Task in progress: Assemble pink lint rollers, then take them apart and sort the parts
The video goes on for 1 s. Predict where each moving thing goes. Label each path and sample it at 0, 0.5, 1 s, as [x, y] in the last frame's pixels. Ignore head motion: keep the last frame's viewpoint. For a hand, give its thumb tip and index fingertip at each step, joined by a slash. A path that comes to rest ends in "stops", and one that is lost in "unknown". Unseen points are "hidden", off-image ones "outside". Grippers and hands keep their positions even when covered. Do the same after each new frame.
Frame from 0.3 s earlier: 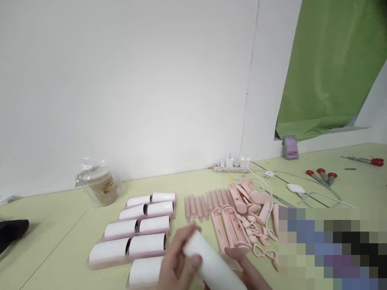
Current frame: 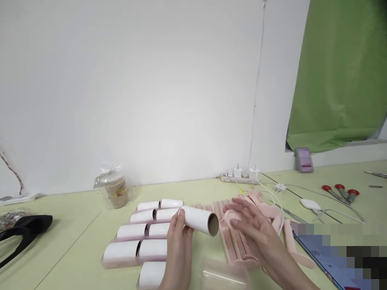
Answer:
white lint paper roll: [199, 220] [206, 229] [207, 234]
left hand: [185, 209]/[188, 208] [200, 222]/[202, 220] [194, 223]/[197, 228]
right hand: [233, 218]/[233, 201] [222, 241]/[207, 222] [224, 263]/[217, 245]

